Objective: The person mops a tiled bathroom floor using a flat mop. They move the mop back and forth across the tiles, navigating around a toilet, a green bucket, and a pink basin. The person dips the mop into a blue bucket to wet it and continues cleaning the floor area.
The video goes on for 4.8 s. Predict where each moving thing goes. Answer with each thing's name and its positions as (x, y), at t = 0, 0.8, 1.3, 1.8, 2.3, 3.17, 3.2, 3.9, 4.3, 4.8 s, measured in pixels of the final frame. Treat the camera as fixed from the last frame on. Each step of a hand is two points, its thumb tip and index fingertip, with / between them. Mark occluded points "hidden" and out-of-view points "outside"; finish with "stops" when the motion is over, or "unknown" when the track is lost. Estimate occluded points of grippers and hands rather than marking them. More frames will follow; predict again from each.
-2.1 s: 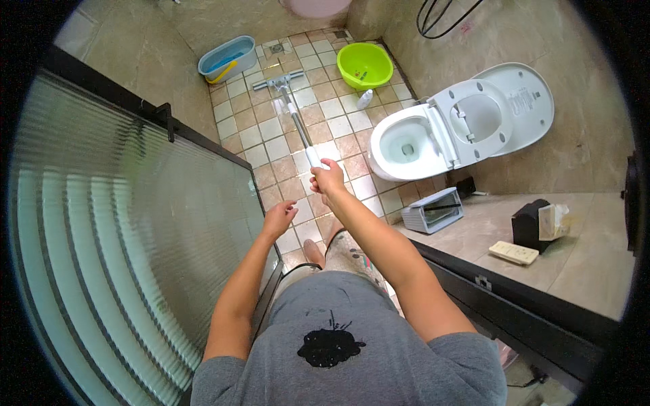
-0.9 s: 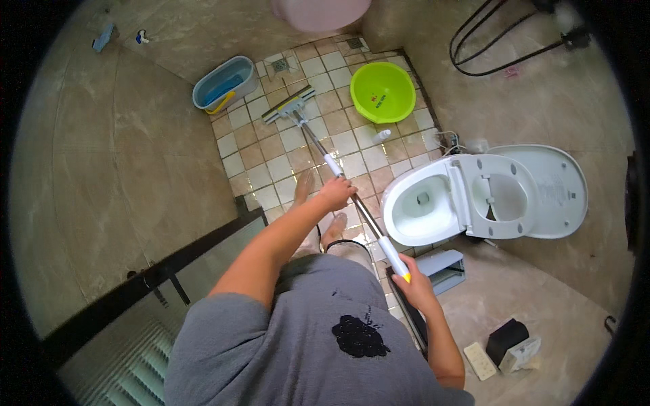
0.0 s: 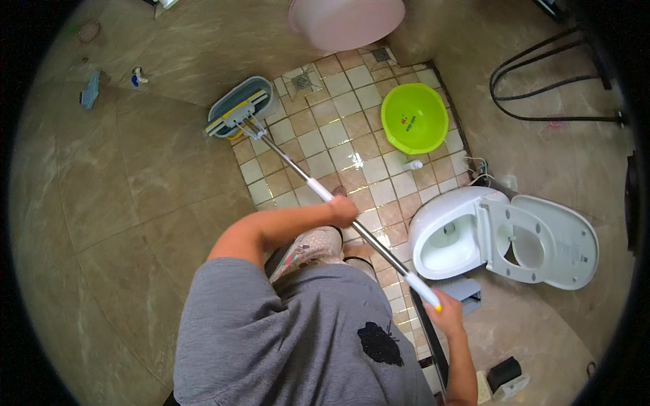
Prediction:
sponge mop with metal handle: (319, 189) (295, 162) (288, 151) (289, 146) (285, 145) (323, 230) (324, 229) (343, 198) (358, 210) (373, 283)
left hand: (346, 224)/(343, 220) (319, 189)/(318, 187) (313, 181)/(312, 179) (312, 173)/(313, 170) (303, 170)/(300, 149) (210, 131)/(221, 126) (213, 130)/(224, 125) (228, 129)/(236, 129) (242, 135)/(256, 135) (270, 117)/(284, 122)
right hand: (427, 305)/(433, 291) (400, 271)/(403, 246) (383, 253)/(387, 231) (379, 234)/(384, 218) (325, 185)/(328, 182) (398, 328)/(410, 332) (399, 327)/(411, 332) (385, 282)/(398, 294) (395, 295)/(408, 303) (404, 374)/(415, 370)

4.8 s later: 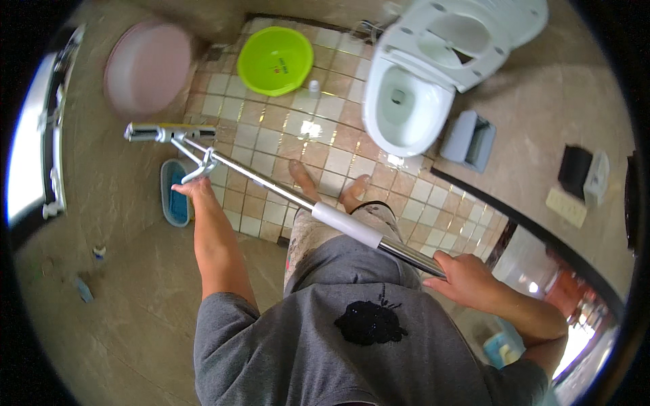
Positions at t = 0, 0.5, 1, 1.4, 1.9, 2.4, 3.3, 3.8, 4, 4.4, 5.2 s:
sponge mop with metal handle: (330, 216) (404, 236) (455, 295) (459, 286) (451, 278) (453, 276) (460, 278) (516, 275) (516, 271) (503, 275) (520, 271)
left hand: (169, 186)/(187, 175) (273, 106)/(271, 106) (344, 151)/(339, 150) (410, 199)/(406, 195) (429, 279)/(435, 284) (416, 280)/(416, 279) (434, 282)/(433, 282) (500, 265)/(499, 264) (499, 264)/(498, 263) (485, 277)/(483, 277) (503, 263)/(501, 263)
right hand: (426, 284)/(441, 268) (437, 303)/(447, 293) (443, 330)/(446, 335) (439, 301)/(437, 306) (407, 295)/(402, 295) (405, 319)/(405, 322) (414, 327)/(413, 329) (500, 295)/(500, 297) (501, 293)/(501, 294) (486, 312)/(487, 312) (505, 292)/(506, 295)

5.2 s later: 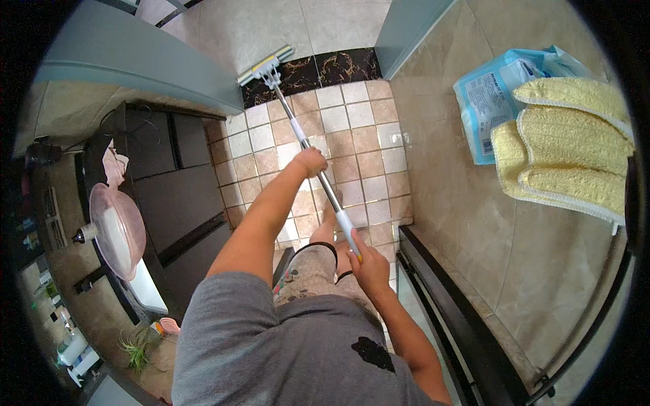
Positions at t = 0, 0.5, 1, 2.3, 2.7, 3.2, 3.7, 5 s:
sponge mop with metal handle: (300, 133) (345, 174) (360, 170) (369, 130) (370, 106) (390, 175) (377, 115) (362, 152)
left hand: (316, 171)/(320, 172) (362, 212)/(362, 212) (375, 215)/(376, 215) (377, 171)/(378, 170) (377, 140)/(377, 137) (394, 221)/(397, 218) (380, 159)/(384, 156) (382, 200)/(382, 199)
right hand: (350, 256)/(357, 232) (403, 300)/(414, 281) (408, 306)/(421, 289) (400, 265)/(408, 254) (406, 229)/(414, 216) (411, 316)/(423, 303) (405, 248)/(417, 234) (412, 294)/(425, 273)

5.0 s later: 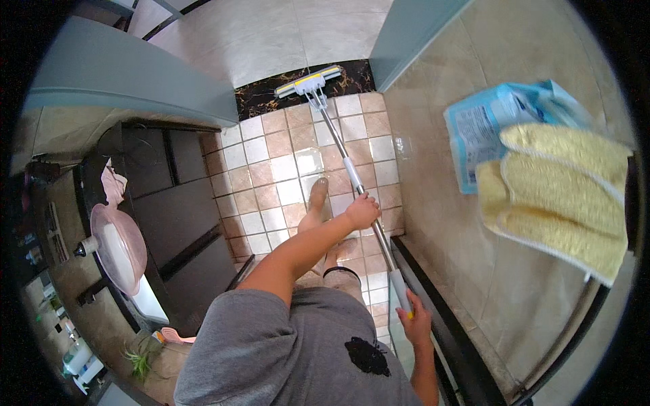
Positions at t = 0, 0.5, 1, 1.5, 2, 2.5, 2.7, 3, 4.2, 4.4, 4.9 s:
sponge mop with metal handle: (352, 174) (302, 102) (324, 185) (290, 214) (240, 178) (268, 181) (287, 184) (273, 177) (288, 194) (264, 182) (305, 203)
left hand: (371, 218)/(372, 216) (321, 141)/(324, 139) (360, 222)/(360, 220) (340, 229)/(338, 228) (285, 180)/(282, 177) (316, 191)/(313, 189) (330, 192)/(331, 191) (306, 180)/(306, 180) (325, 204)/(325, 204) (299, 191)/(297, 190) (340, 206)/(341, 205)
right hand: (397, 309)/(410, 290) (347, 220)/(357, 198) (404, 310)/(411, 286) (414, 291)/(406, 270) (349, 190)/(332, 175) (384, 206)/(374, 186) (403, 205)/(402, 190) (369, 186)/(369, 175) (390, 227)/(398, 221) (364, 208)/(370, 199) (415, 217)/(419, 207)

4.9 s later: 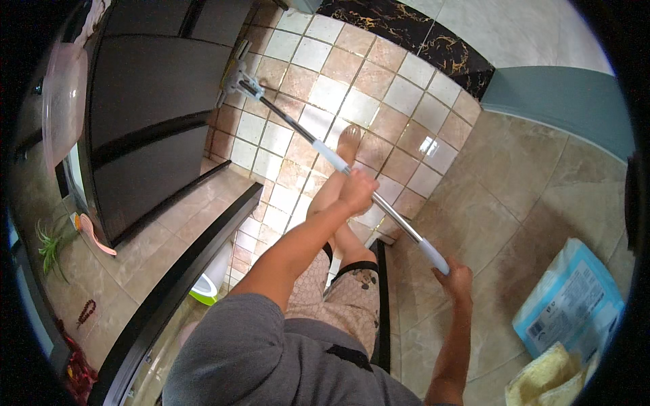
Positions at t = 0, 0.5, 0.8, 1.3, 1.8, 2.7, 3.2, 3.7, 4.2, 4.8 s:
sponge mop with metal handle: (330, 156) (268, 149) (280, 151) (296, 173) (242, 171) (289, 176) (333, 175) (303, 172) (303, 188) (274, 200)
left hand: (366, 190)/(368, 191) (307, 174)/(309, 175) (320, 178)/(322, 176) (338, 198)/(342, 196) (274, 189)/(274, 188) (333, 196)/(335, 195) (382, 204)/(384, 199) (341, 197)/(341, 194) (341, 215)/(338, 212) (378, 207)/(372, 194)
right hand: (434, 269)/(443, 262) (379, 246)/(389, 237) (396, 251)/(406, 242) (422, 260)/(433, 249) (338, 252)/(349, 241) (420, 256)/(433, 248) (479, 272)/(491, 261) (423, 272)/(440, 264) (420, 302)/(434, 296) (525, 397)/(567, 373)

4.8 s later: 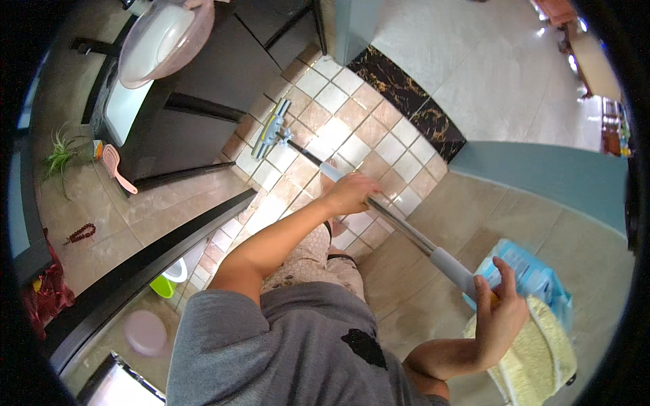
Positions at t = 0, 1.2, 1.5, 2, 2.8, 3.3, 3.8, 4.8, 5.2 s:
sponge mop with metal handle: (333, 174) (343, 65) (411, 58) (399, 58) (301, 104) (405, 61) (379, 83) (404, 55) (444, 8)
left hand: (375, 202)/(373, 194) (374, 91)/(375, 89) (445, 79)/(444, 76) (436, 61)/(434, 61) (333, 104)/(331, 103) (438, 53)/(431, 56) (412, 64)/(405, 67) (418, 43)/(415, 44) outside
right hand: (477, 280)/(497, 263) (503, 78)/(505, 62) (558, 56)/(562, 60) (537, 16)/(543, 18) (408, 10)/(412, 1) outside outside outside unknown

